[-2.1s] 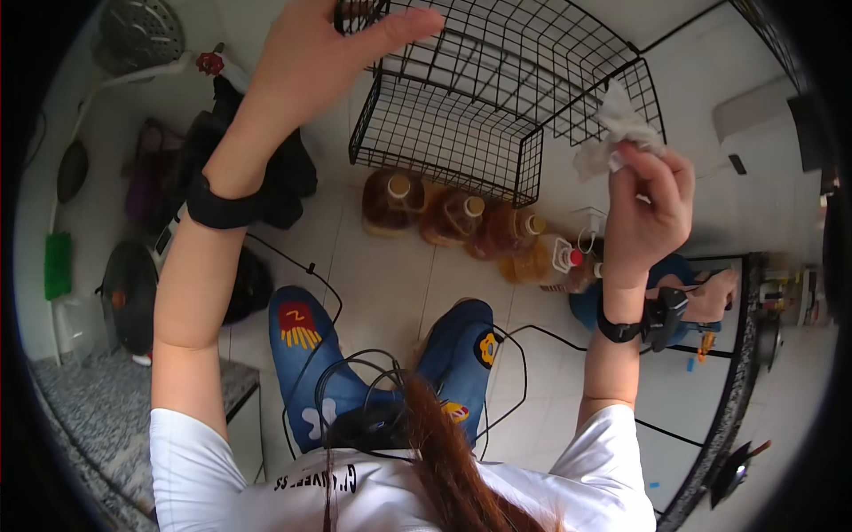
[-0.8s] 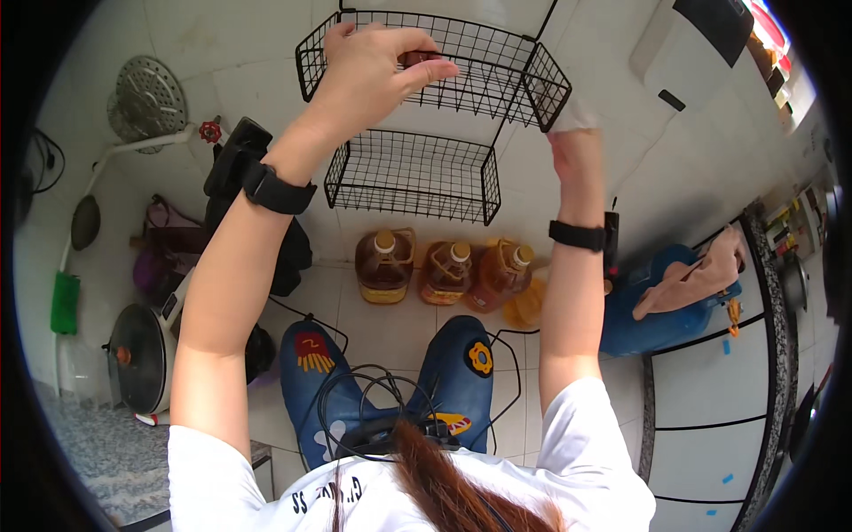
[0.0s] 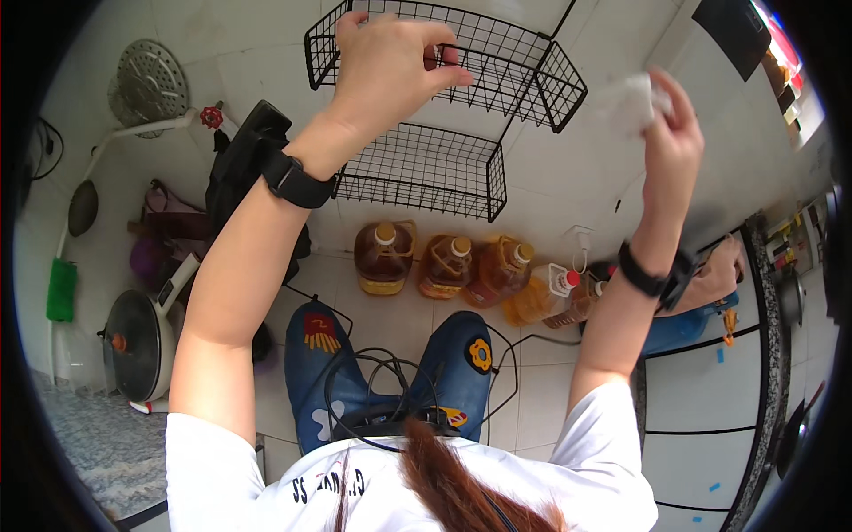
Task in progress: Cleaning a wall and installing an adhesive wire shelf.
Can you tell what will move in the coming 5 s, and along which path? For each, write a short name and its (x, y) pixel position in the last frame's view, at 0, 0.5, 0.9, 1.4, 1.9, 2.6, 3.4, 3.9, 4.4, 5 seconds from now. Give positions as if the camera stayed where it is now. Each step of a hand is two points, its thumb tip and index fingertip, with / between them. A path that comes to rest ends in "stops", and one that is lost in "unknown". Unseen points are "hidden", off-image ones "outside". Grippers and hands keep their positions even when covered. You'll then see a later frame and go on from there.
white cleaning wipe: (628, 104) (545, 78) (538, 83) (546, 90) (543, 78) (485, 183) (414, 192) (492, 168) (512, 163) (492, 129)
black two-tier wire shelf: (437, 113) (449, 121) (450, 122) (448, 120) (456, 119) (440, 122) (443, 119) (436, 122) stops
left hand: (469, 78)/(444, 61) (474, 64)/(450, 53) (477, 64)/(459, 56) (474, 62)/(454, 54) (484, 76)/(459, 58) (311, 154)/(306, 151) (340, 153)/(351, 155) (346, 148)/(349, 153) stops
right hand: (642, 101)/(636, 78) (546, 57)/(557, 58) (517, 44)/(532, 61) (552, 93)/(547, 87) (542, 80)/(539, 74) (493, 191)/(497, 186) (442, 189)/(438, 178) (501, 160)/(509, 157) (515, 154)/(511, 158) (496, 133)/(501, 127)

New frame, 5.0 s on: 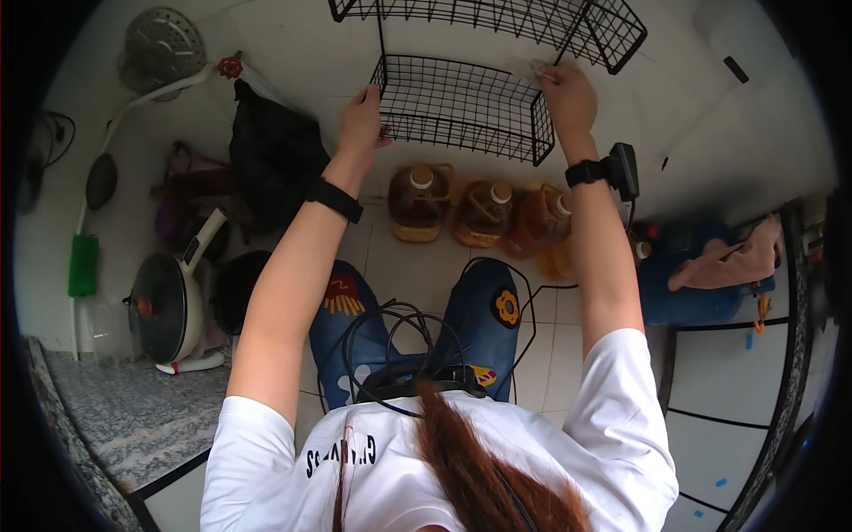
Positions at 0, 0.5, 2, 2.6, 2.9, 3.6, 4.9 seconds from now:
white cleaning wipe: (535, 72) (465, 50) (530, 78) hidden hidden (531, 85) (469, 90)
right hand: (540, 76)/(545, 70) (460, 47)/(469, 41) (548, 78)/(538, 73) (460, 63)/(453, 58) (411, 54)/(401, 48) (539, 77)/(534, 77) (470, 91)/(475, 90)

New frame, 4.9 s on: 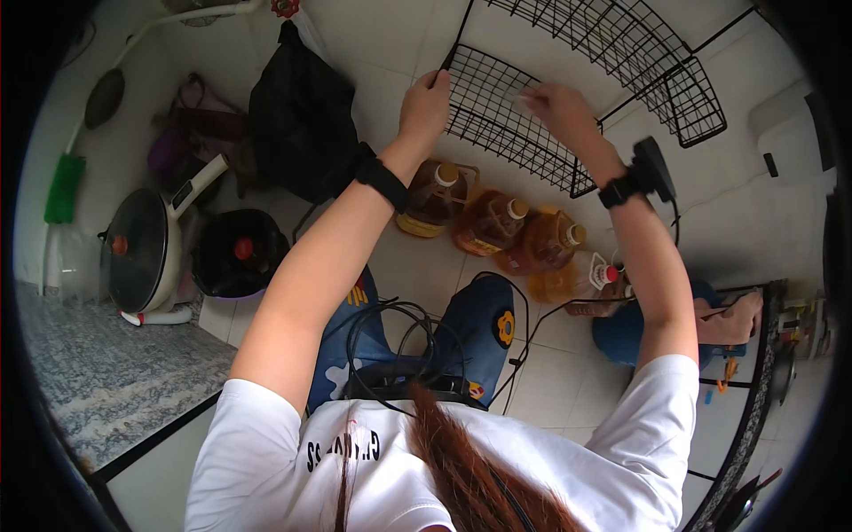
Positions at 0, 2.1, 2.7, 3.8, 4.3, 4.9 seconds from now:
white cleaning wipe: (526, 104) (429, 60) (469, 45) outside outside (518, 17)
left hand: (441, 74)/(441, 79) (418, 40)/(419, 23) (466, 33)/(473, 28) (528, 56)/(512, 37) (515, 65)/(514, 18) (522, 80)/(498, 39)
right hand: (527, 105)/(531, 105) (535, 149)/(537, 127) (533, 158)/(528, 138) (524, 169)/(525, 138) stops

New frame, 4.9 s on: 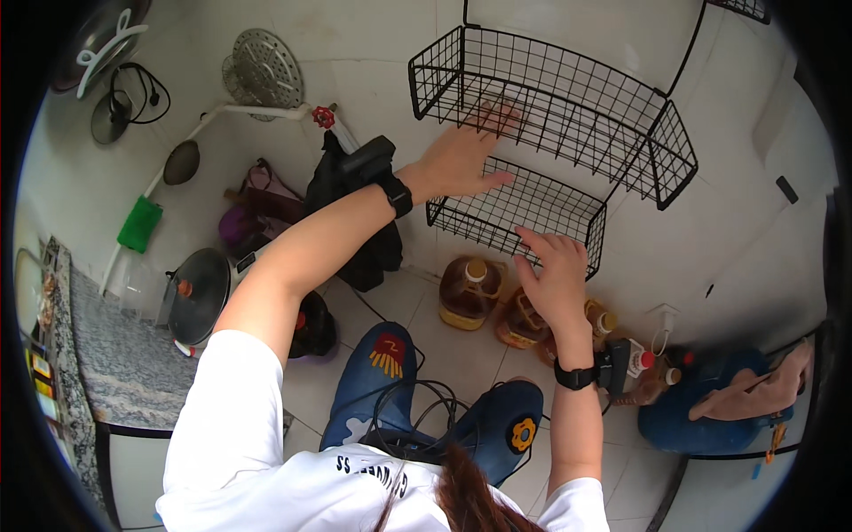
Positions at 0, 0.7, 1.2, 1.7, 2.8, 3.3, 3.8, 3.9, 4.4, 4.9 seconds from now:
white cleaning wipe: (503, 112) (473, 102) (488, 131) (474, 100) (568, 168) (486, 148) (493, 166) (442, 158) (440, 121) (472, 173)
black two-tier wire shelf: (535, 160) (531, 160) (531, 168) (531, 168) (531, 168) (531, 168) (531, 168) (531, 168) (531, 179) (522, 166)
left hand: (514, 174)/(492, 137) (509, 170)/(480, 127) (521, 176)/(487, 136) (519, 165)/(489, 132) (557, 203)/(572, 186) (478, 146)/(494, 139) (465, 150)/(484, 145) (414, 153)/(425, 140) (427, 134)/(432, 118) (467, 195)/(488, 176)
right hand: (524, 257)/(522, 231) (528, 275)/(533, 242) (557, 365)/(565, 348) (527, 372)/(537, 360) (521, 374)/(529, 361) (526, 380)/(529, 371) (553, 347)/(565, 331) (563, 305)/(578, 284) (555, 274)/(559, 265) (563, 282)/(568, 275)

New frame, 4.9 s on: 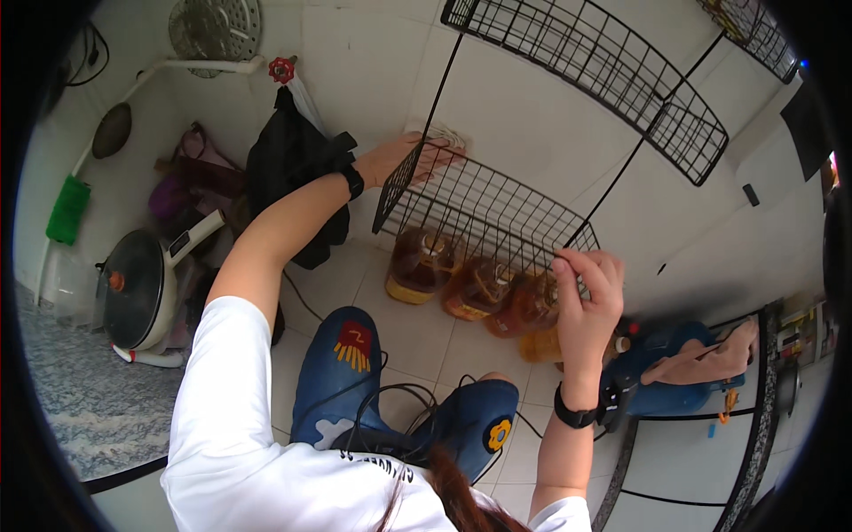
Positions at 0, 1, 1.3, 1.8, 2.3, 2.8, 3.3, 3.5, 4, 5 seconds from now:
white cleaning wipe: (442, 144) (507, 13) (534, 31) (480, 7) (554, 122) (413, 162) (411, 150) (416, 79) (430, 127) (393, 123)
black two-tier wire shelf: (535, 146) (542, 132) (539, 128) (549, 134) (537, 148) (520, 144) (522, 145) (523, 152) (529, 153) (527, 145)
left hand: (434, 167)/(460, 148) (505, 75)/(514, 28) (535, 90)/(546, 40) (518, 61)/(493, 14) (546, 176)/(564, 138) (445, 165)/(430, 145) (420, 170)/(428, 144) (432, 109)/(438, 93) (438, 133)/(437, 129) (396, 124)/(398, 119)
right hand: (561, 264)/(567, 257) (588, 274)/(599, 268) (595, 277)/(607, 270) (592, 276)/(605, 268) (602, 276)/(613, 266) (594, 270)/(604, 266) (595, 272)/(604, 268) (596, 271)/(605, 267) (587, 272)/(597, 268) (585, 268)/(594, 267)

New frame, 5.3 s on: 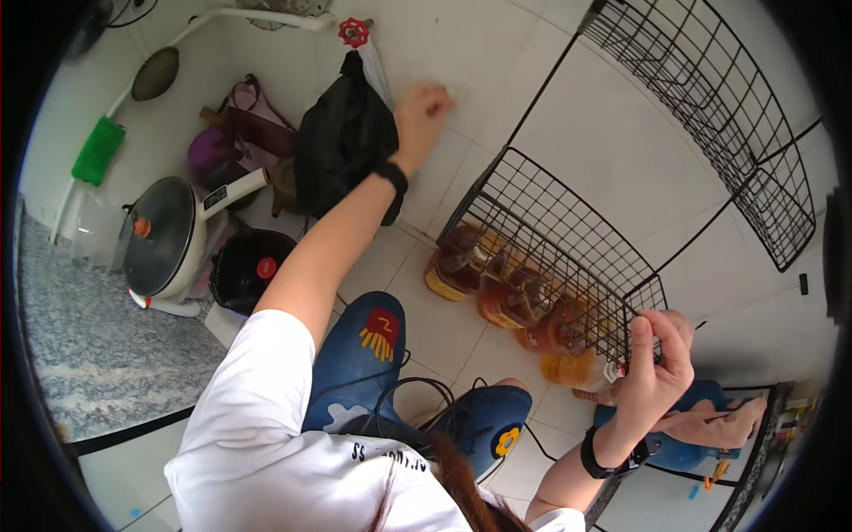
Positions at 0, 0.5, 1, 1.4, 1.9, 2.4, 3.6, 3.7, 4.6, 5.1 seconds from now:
white cleaning wipe: (446, 97) (503, 114) (495, 110) (494, 175) (497, 171) (531, 186) (551, 294) (574, 308) (620, 213) (705, 191)
black two-tier wire shelf: (623, 186) (622, 192) (626, 196) (629, 203) (618, 204) (616, 209) (616, 188) (616, 188) (657, 231) (674, 236)
left hand: (449, 101)/(446, 98) (507, 121)/(508, 122) (500, 111)/(502, 110) (496, 198)/(503, 197) (500, 185)/(506, 183) (545, 182)/(544, 178) (533, 310)/(546, 296) (561, 326)/(574, 306) (574, 309)/(580, 289) (595, 310)/(596, 300)
right hand: (635, 320)/(644, 320) (640, 326)/(649, 327) (644, 326)/(652, 325) (637, 324)/(647, 323) (624, 315)/(636, 313) (624, 319)/(638, 317) (526, 335)/(550, 297) (554, 331)/(571, 304) (615, 217)/(621, 206) (706, 185)/(711, 180)

